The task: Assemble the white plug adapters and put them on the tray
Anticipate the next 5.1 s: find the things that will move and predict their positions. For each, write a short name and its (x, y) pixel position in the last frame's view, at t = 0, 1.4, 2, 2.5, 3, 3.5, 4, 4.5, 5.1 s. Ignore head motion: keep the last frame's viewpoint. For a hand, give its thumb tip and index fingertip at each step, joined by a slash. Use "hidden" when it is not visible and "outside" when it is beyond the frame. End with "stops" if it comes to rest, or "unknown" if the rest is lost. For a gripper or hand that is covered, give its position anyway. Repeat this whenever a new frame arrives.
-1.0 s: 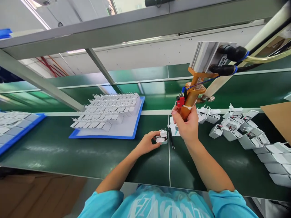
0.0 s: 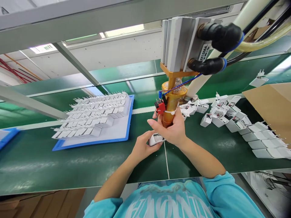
orange pneumatic glue dispenser: (174, 92) (175, 90) (175, 94) (177, 93) (179, 86) (183, 82) stops
white plug adapter: (156, 139) (161, 138) (162, 144) (163, 143) (158, 135) (152, 132) stops
left hand: (159, 142)/(160, 135) (165, 142)/(164, 136) (171, 146)/(167, 135) (172, 145)/(167, 138) (163, 139)/(158, 135) (157, 138)/(155, 132) (155, 130)/(155, 127) (152, 133)/(156, 126) (157, 135)/(156, 130)
right hand: (148, 121)/(157, 116) (149, 120)/(159, 115) (152, 122)/(157, 118) (154, 121)/(158, 115) (159, 116)/(163, 112) (159, 106)/(166, 101) stops

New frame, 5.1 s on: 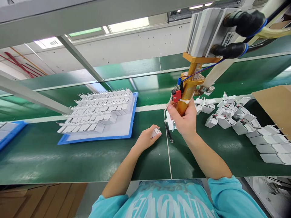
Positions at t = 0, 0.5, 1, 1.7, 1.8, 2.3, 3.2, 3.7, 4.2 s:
orange pneumatic glue dispenser: (191, 80) (194, 78) (196, 78) (214, 82) (219, 85) (219, 87) (198, 79) (193, 82) (191, 89)
white plug adapter: (156, 132) (157, 132) (124, 120) (115, 123) stops
white plug adapter: hidden hidden hidden (193, 90) (193, 90) (186, 89) (161, 137) stops
left hand: (160, 134)/(159, 129) (159, 135)/(158, 126) (130, 119)/(123, 113) (153, 115)/(148, 105) (163, 110)/(160, 101) (188, 95)/(179, 85) (163, 137)/(164, 125) (165, 142)/(163, 134) (168, 142)/(166, 133)
right hand: (167, 106)/(175, 101) (168, 104)/(176, 101) (171, 101)/(178, 98) (198, 103)/(203, 107) (203, 104)/(209, 109) (206, 105)/(212, 111) (180, 102)/(183, 104) (165, 110)/(173, 106) (156, 117)/(169, 114)

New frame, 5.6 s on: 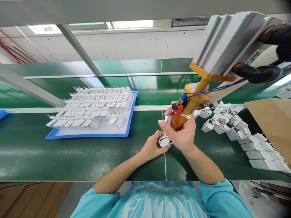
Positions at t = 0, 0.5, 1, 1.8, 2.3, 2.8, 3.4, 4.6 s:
orange pneumatic glue dispenser: (197, 95) (198, 97) (200, 95) (201, 86) stops
white plug adapter: (165, 141) (166, 146) (167, 144) (153, 130) (153, 130) (153, 129) (155, 131) (114, 121)
left hand: (169, 146)/(166, 139) (173, 151)/(169, 139) (173, 148)/(167, 139) (156, 136)/(155, 131) (157, 129)/(157, 127) (153, 130)/(158, 124) (157, 134)/(156, 127) (117, 118)/(113, 113)
right hand: (159, 121)/(174, 125) (162, 124)/(170, 114) (162, 124)/(172, 112) (170, 108)/(178, 104) (170, 108)/(179, 103) (171, 108)/(178, 104) (171, 109)/(180, 103) (171, 108)/(177, 106)

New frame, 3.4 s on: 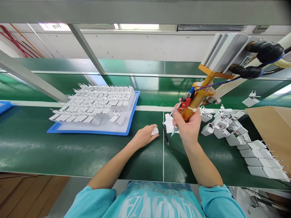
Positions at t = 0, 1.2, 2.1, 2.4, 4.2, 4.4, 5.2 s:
orange pneumatic glue dispenser: (203, 90) (202, 89) (201, 90) (202, 90) (196, 103) (213, 114) (213, 103)
white plug adapter: (155, 131) (116, 119) (105, 118) (107, 115) hidden hidden hidden
left hand: (156, 135)/(156, 128) (118, 116)/(114, 111) (102, 115)/(99, 112) (112, 120)/(100, 110) unknown
right hand: (173, 110)/(181, 105) (172, 109)/(179, 108) (171, 109)/(181, 101) (171, 109)/(183, 101) (191, 124)/(197, 128) (208, 126)/(216, 134) (201, 121)/(211, 129)

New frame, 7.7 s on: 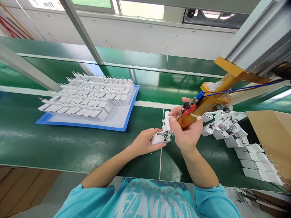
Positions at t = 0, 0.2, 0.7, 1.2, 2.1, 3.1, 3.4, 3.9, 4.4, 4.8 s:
orange pneumatic glue dispenser: (216, 94) (215, 95) (212, 102) (206, 104) (207, 90) (237, 115) (242, 119) stops
white plug adapter: (161, 137) (162, 137) (166, 144) (166, 144) (157, 137) (158, 136) (157, 136) (154, 135) (153, 137) (154, 141)
black tweezers: hidden hidden hidden hidden hidden hidden hidden hidden (179, 151) (170, 153)
left hand: (164, 144)/(163, 135) (163, 143)/(163, 136) (170, 150)/(167, 142) (170, 151)/(167, 141) (159, 136)/(157, 134) (156, 144)/(159, 133) (156, 144)/(158, 133) (154, 139)/(157, 131) (155, 138)/(156, 134) (157, 143)/(157, 138)
right hand: (170, 118)/(181, 105) (168, 119)/(181, 113) (163, 123)/(176, 118) (169, 123)/(175, 116) (176, 109)/(186, 105) unknown

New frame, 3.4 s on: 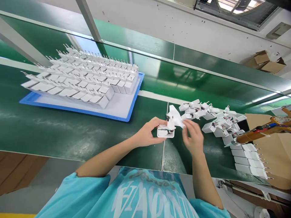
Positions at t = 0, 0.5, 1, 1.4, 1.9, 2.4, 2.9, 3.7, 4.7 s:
orange pneumatic glue dispenser: (275, 127) (275, 127) (275, 127) (275, 127) (275, 127) (275, 127) (275, 127) (276, 128) (259, 100)
white plug adapter: (166, 130) (163, 129) (162, 131) (163, 135) (163, 135) (161, 122) (155, 116) stops
black tweezers: hidden hidden (189, 148) (178, 148) (179, 147) (185, 139) (174, 128) (173, 131) (173, 131)
left hand: (165, 138)/(167, 127) (164, 134)/(166, 125) (165, 132)/(165, 128) (167, 137)/(165, 132) (167, 136)/(165, 131) (158, 125)/(163, 124) (157, 122)/(156, 115) (156, 118)/(160, 113) (155, 118)/(156, 110)
right hand: (187, 129)/(184, 121) (169, 126)/(165, 125) (182, 142)/(187, 145) (173, 138)/(172, 143) (172, 139)/(173, 143) (177, 134)/(179, 134) (174, 128)/(170, 122) (247, 127)/(276, 122) (222, 114)/(220, 113)

